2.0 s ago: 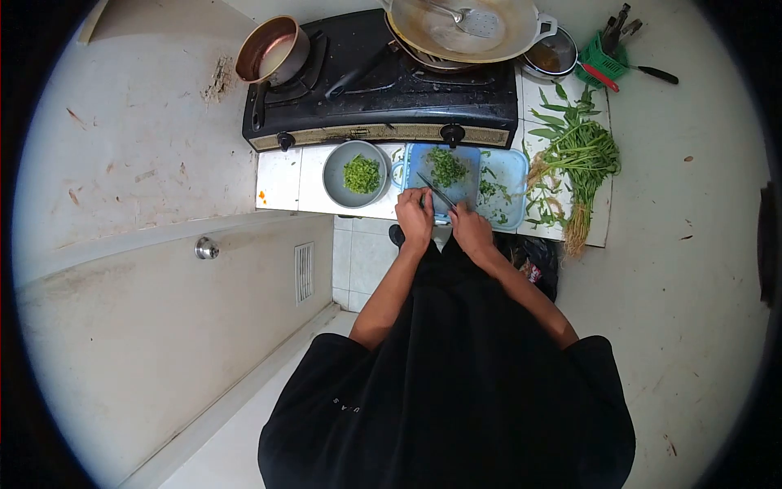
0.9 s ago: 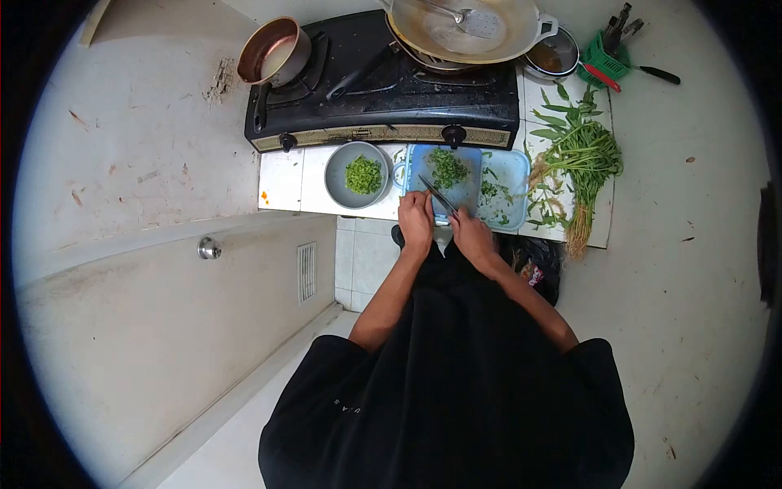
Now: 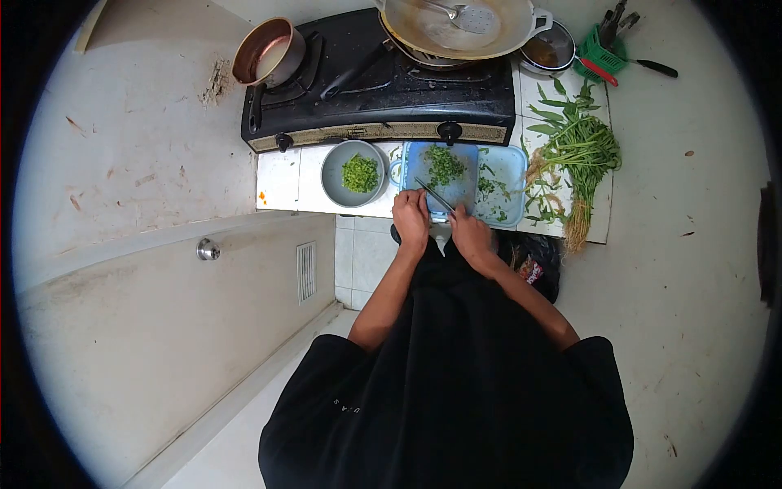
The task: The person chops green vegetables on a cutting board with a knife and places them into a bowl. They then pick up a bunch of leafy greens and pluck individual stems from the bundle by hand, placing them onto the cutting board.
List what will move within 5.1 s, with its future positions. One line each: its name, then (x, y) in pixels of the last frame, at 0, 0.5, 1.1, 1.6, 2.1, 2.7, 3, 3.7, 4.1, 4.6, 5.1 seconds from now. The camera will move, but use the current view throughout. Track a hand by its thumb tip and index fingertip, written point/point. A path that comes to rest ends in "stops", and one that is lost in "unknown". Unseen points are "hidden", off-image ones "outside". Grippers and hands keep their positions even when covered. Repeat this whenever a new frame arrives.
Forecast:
red-handled kitchen knife: (440, 200) (439, 201) (439, 198) (442, 192) (442, 199) (441, 201) (446, 191) (473, 180) (474, 190) stops
left hand: (422, 191)/(422, 188) (424, 195)/(423, 191) (422, 187)/(419, 185) (419, 189)/(420, 184) (420, 191)/(414, 184) (418, 188)/(417, 185) (420, 186)/(420, 178) (430, 159)/(436, 144) (431, 165)/(433, 154) (440, 163)/(444, 149) (459, 178)/(447, 157)
right hand: (450, 214)/(460, 213) (449, 217)/(459, 214) (447, 213)/(457, 208) (449, 208)/(458, 206) (450, 215)/(460, 212) (450, 217)/(459, 214) (452, 207)/(461, 205) (478, 191)/(487, 189) (481, 208)/(489, 207) stops

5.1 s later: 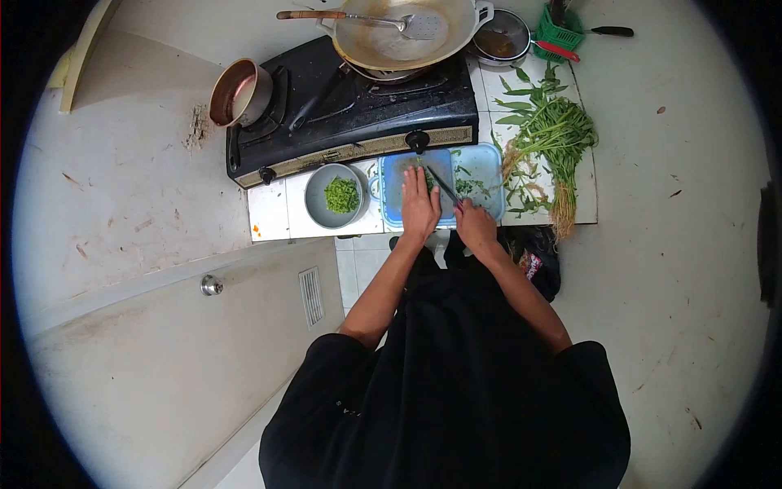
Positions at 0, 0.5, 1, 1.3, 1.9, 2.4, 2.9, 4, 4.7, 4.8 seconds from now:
red-handled kitchen knife: (450, 192) (453, 196) (452, 193) (450, 189) (440, 190) (462, 193) (446, 197) (472, 202) (538, 211) (539, 213)
pile of chopped greens: (428, 182) (419, 187) (370, 189) (340, 191) stops
left hand: (433, 184)/(418, 166) (418, 190)/(426, 173) (351, 180)/(349, 164) (336, 187)/(331, 182) (412, 168)/(414, 153) (415, 203)/(420, 186) (419, 215)/(423, 194) (351, 182)/(346, 182) (528, 152)/(522, 148) (525, 154)/(520, 150)
right hand: (457, 207)/(467, 205) (458, 210)/(468, 209) (458, 210)/(468, 207) (457, 207)/(466, 205) (445, 201)/(455, 197) (468, 207)/(477, 207) (454, 213)/(463, 211) (475, 217)/(485, 217) (527, 223)/(529, 232) (529, 225)/(529, 234)

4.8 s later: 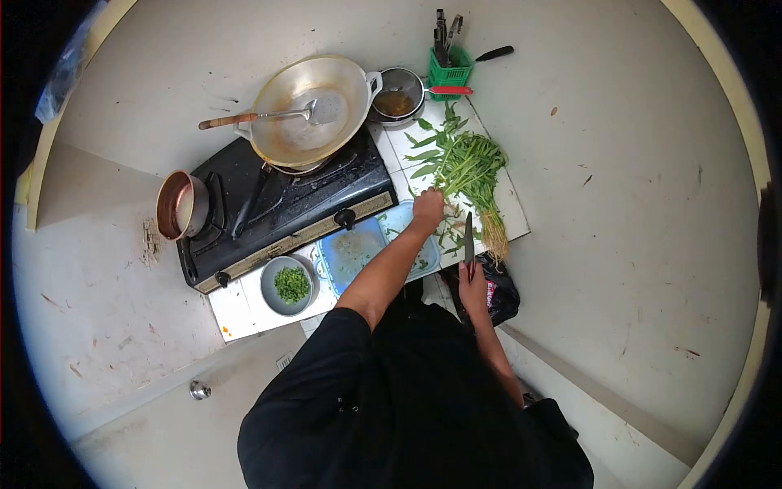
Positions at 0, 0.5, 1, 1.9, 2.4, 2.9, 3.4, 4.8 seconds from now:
red-handled kitchen knife: (469, 247) (467, 243) (471, 247) (481, 248) (458, 239) (382, 251) (372, 259) (351, 274)
loose bunch of leafy greens with roots: (457, 172) (448, 182) (455, 176) (433, 178) (427, 188) stops
left hand: (443, 198)/(438, 196) (423, 195)/(425, 199) (447, 203)/(440, 197) (419, 211)/(411, 202) (430, 261)/(429, 252) (365, 267)/(368, 264) (360, 279)/(357, 278) (412, 238)/(399, 226)
right hand: (462, 261)/(466, 267) (458, 254)/(464, 259) (460, 259)/(465, 266) (463, 257)/(468, 265) (436, 242)/(432, 240) (402, 227)/(402, 233) (402, 230)/(403, 235) (424, 234)/(424, 225)

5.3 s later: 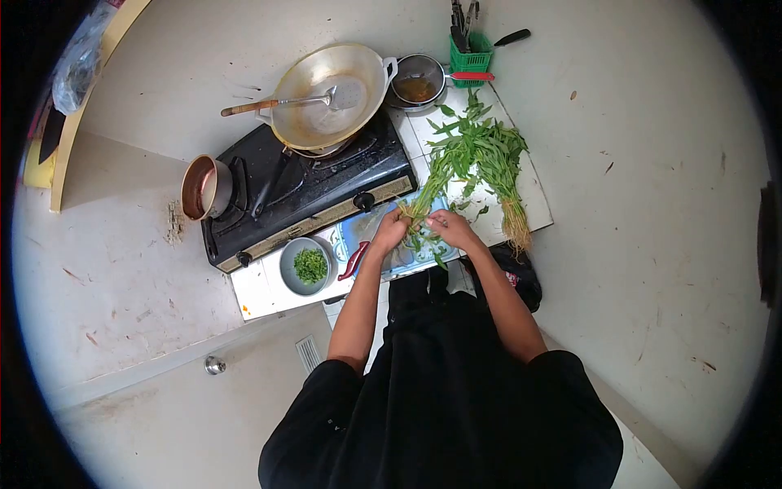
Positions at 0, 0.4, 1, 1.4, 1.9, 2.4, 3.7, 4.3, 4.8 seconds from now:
left hand: (411, 218)/(416, 212) (402, 215)/(409, 205) (404, 208)/(405, 200) (395, 210)/(399, 204) (392, 205)/(399, 209) (409, 224)/(409, 216) (399, 224)/(396, 221) (420, 217)/(419, 211) (422, 218)/(418, 215)
right hand: (426, 220)/(431, 216) (424, 211)/(425, 210) (409, 244)/(409, 241) (429, 219)/(427, 219) (443, 200)/(435, 202) (442, 178)/(432, 181) (460, 200)/(462, 192) (428, 216)/(429, 212) (435, 219)/(435, 219)

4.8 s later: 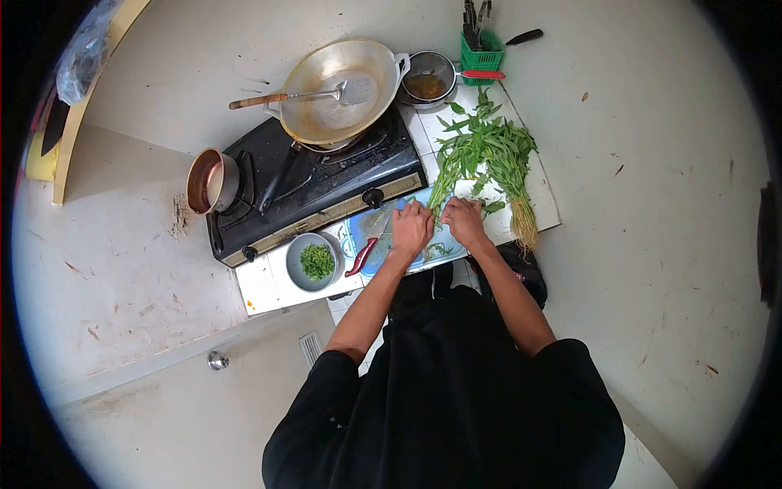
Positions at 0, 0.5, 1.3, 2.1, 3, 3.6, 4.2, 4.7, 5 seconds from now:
red-handled kitchen knife: (373, 241) (373, 241) (373, 241) (373, 241) (373, 241) (346, 244) (292, 264) (356, 249) (357, 246)
loose bunch of leafy greens with roots: (448, 176) (445, 178) (449, 177) (457, 191) (454, 199) (452, 205) (446, 213) stops
left hand: (432, 215)/(428, 213) (421, 209)/(419, 208) (425, 213)/(422, 205) (417, 225)/(409, 213) (397, 230)/(395, 220) (363, 261)/(355, 247) (344, 273)/(339, 273) (391, 263)/(390, 266) (390, 262)/(389, 263)
right hand: (444, 216)/(444, 216) (462, 215)/(461, 217) (441, 207)/(428, 191) (423, 210)/(421, 205) (409, 223)/(412, 217) (411, 222)/(413, 220) (404, 223)/(401, 216) (401, 229)/(395, 217) (405, 230)/(395, 220)

